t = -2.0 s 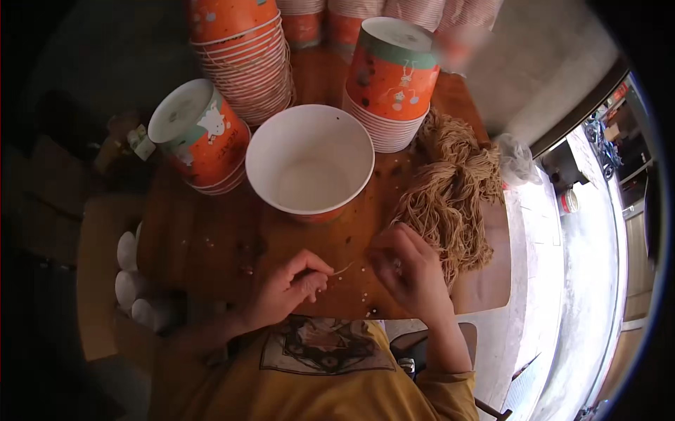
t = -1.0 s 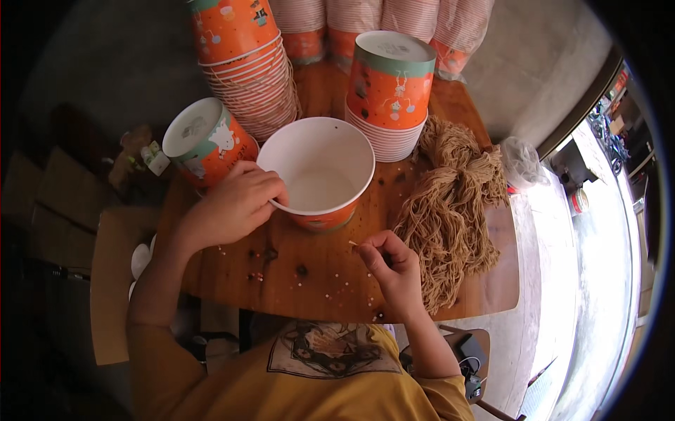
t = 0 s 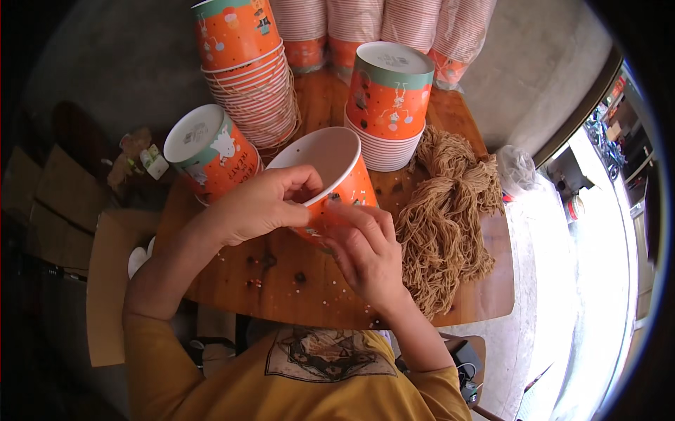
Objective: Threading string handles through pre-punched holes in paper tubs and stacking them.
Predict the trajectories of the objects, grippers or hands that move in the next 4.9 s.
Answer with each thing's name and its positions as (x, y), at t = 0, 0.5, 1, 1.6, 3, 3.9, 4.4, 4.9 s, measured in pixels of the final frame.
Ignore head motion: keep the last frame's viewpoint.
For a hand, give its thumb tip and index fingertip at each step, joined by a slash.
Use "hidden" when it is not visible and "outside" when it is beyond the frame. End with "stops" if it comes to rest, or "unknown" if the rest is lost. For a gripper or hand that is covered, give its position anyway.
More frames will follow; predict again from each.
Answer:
orange paper tub with white interior: (325, 184) (323, 184) (322, 183) (324, 185) (316, 192) (310, 200) (315, 192) (312, 190)
piece of tan twine: (323, 238) (313, 249) (342, 224) (351, 223) (350, 211) (351, 213) (371, 236) (367, 229)
left hand: (306, 219)/(323, 203) (312, 223)/(326, 207) (324, 230)/(339, 209) (341, 221)/(344, 225) (347, 225)/(355, 155) (336, 207)/(340, 210) (357, 238)/(361, 231) (357, 231)/(358, 226)
right hand: (332, 239)/(335, 228) (326, 252)/(328, 243) (344, 228)/(354, 230) (347, 231)/(358, 233) (352, 218)/(349, 200) (368, 197)/(356, 194) (360, 265)/(366, 253) (375, 282)/(349, 272)

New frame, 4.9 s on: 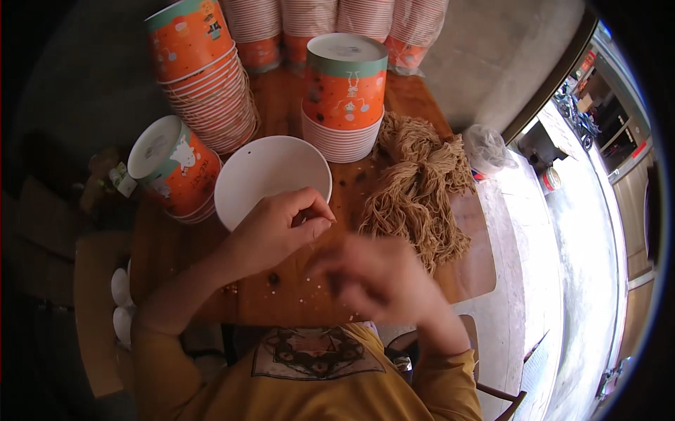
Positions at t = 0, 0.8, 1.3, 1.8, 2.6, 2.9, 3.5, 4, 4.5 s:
orange paper tub with white interior: (273, 189) (282, 189) (289, 189) (289, 186) (292, 190) stops
left hand: (323, 226)/(324, 221) (323, 213)/(328, 217) (325, 216)/(327, 213) (322, 218)/(323, 214) (334, 215)/(335, 214) (330, 217)/(332, 212) (324, 227)/(333, 202) (320, 226)/(322, 217) (323, 226)/(321, 217)
right hand: (344, 277)/(314, 269) (350, 213)/(352, 186) (332, 224)/(338, 222) (331, 223)/(333, 217) (329, 234)/(335, 238) (331, 235)/(337, 225) (335, 226)/(342, 224) (336, 226)/(343, 228) (335, 233)/(343, 226)

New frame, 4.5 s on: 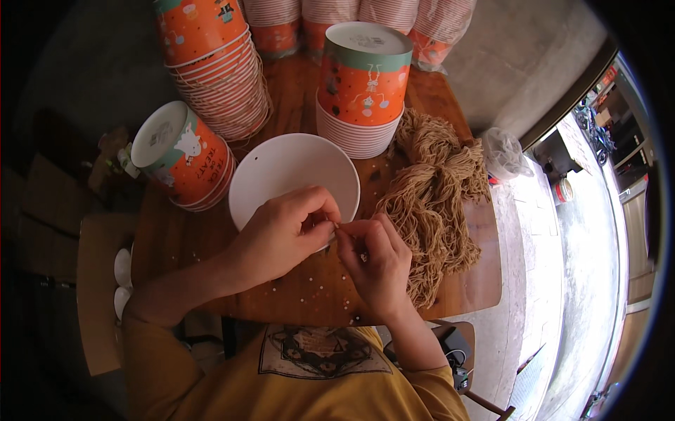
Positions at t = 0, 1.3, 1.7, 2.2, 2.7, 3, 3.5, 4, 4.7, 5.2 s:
left hand: (328, 229)/(328, 220) (324, 225)/(325, 216) (327, 229)/(329, 219) (328, 227)/(329, 219) (328, 228)/(325, 219) (329, 229)/(331, 200) (331, 224)/(329, 197) (334, 230)/(332, 200) (337, 229)/(331, 202) (334, 233)/(336, 205)
right hand: (340, 235)/(349, 230) (340, 230)/(346, 227) (340, 231)/(350, 227) (343, 231)/(351, 229) (339, 236)/(349, 232) (347, 227)/(353, 226) (350, 227)/(357, 224) (348, 233)/(357, 223) (357, 238)/(356, 229) (347, 235)/(351, 225)

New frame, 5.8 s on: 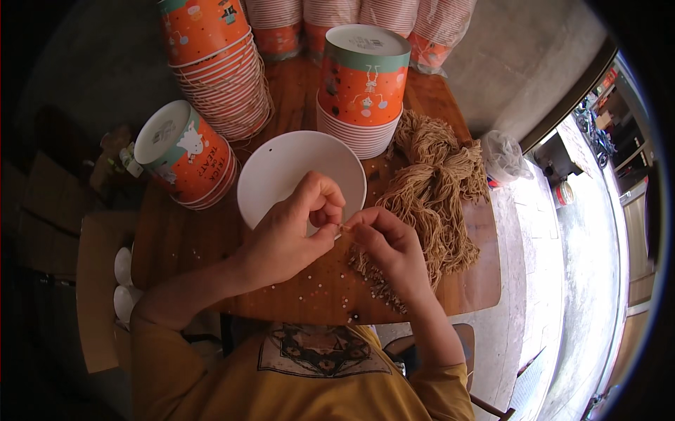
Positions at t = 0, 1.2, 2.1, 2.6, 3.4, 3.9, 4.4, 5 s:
orange paper tub with white interior: (302, 187) (301, 188) (303, 189) (305, 185) (310, 186) (320, 194) (321, 192) (327, 192)
piece of tan twine: (343, 227) (342, 232) (351, 230) (352, 235) (354, 240) (308, 215) (314, 205) (311, 187)
left hand: (332, 227)/(334, 203) (334, 232)/(334, 208) (338, 237)/(333, 225) (330, 229)/(327, 224) (313, 252)/(315, 241) (293, 239)/(285, 234) (282, 233)/(282, 231) (273, 233)/(281, 229)
right hand: (354, 233)/(347, 233) (346, 240)/(356, 230) (362, 231)/(364, 228) (363, 238)/(366, 229) (395, 240)/(397, 234) (324, 195)/(330, 190) (332, 187)/(339, 184) (340, 179)/(342, 176)

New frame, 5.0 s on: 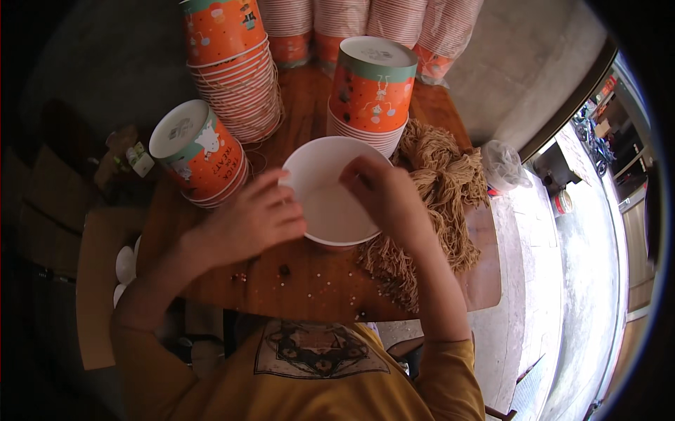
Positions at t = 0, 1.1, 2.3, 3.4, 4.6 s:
orange paper tub with white interior: (336, 193) (315, 174) stops
piece of tan twine: (322, 187) (341, 170) (375, 173) (365, 168) (359, 164)
left hand: (285, 230)/(293, 226) (358, 246)/(357, 240) (356, 246)/(359, 226) (336, 202)/(344, 190) (330, 174)/(329, 174)
right hand: (350, 180)/(351, 177) (402, 192)/(392, 186) (370, 253)/(369, 231) (351, 206)/(361, 207) (372, 199)/(376, 188)

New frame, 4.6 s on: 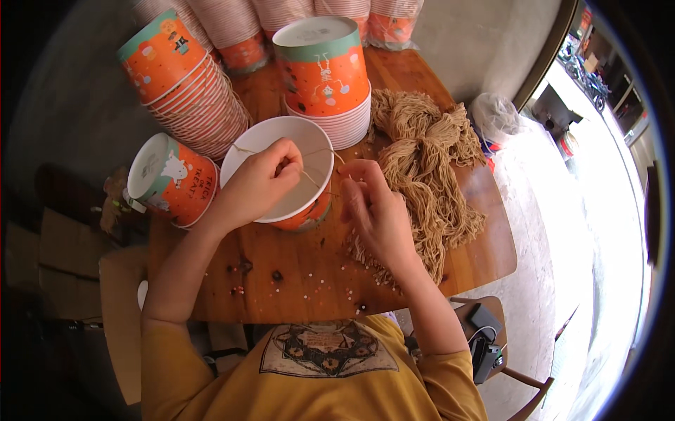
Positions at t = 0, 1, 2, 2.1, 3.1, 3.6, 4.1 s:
orange paper tub with white interior: (278, 174) (279, 182) (292, 184) stops
piece of tan twine: (322, 153) (328, 158) (353, 186) (353, 187) (346, 195) (344, 189) (346, 195)
left hand: (296, 170)/(295, 171) (326, 176)/(328, 185) (351, 191)/(351, 202) (349, 190)/(351, 201) (338, 204)/(341, 185) (336, 191)/(343, 177) (340, 212)/(336, 207)
right hand: (342, 186)/(346, 173) (352, 192)/(348, 180) (358, 205)/(369, 200) (361, 205)/(369, 201) (349, 206)/(356, 202) (348, 204)/(356, 197) (348, 205)/(356, 196)

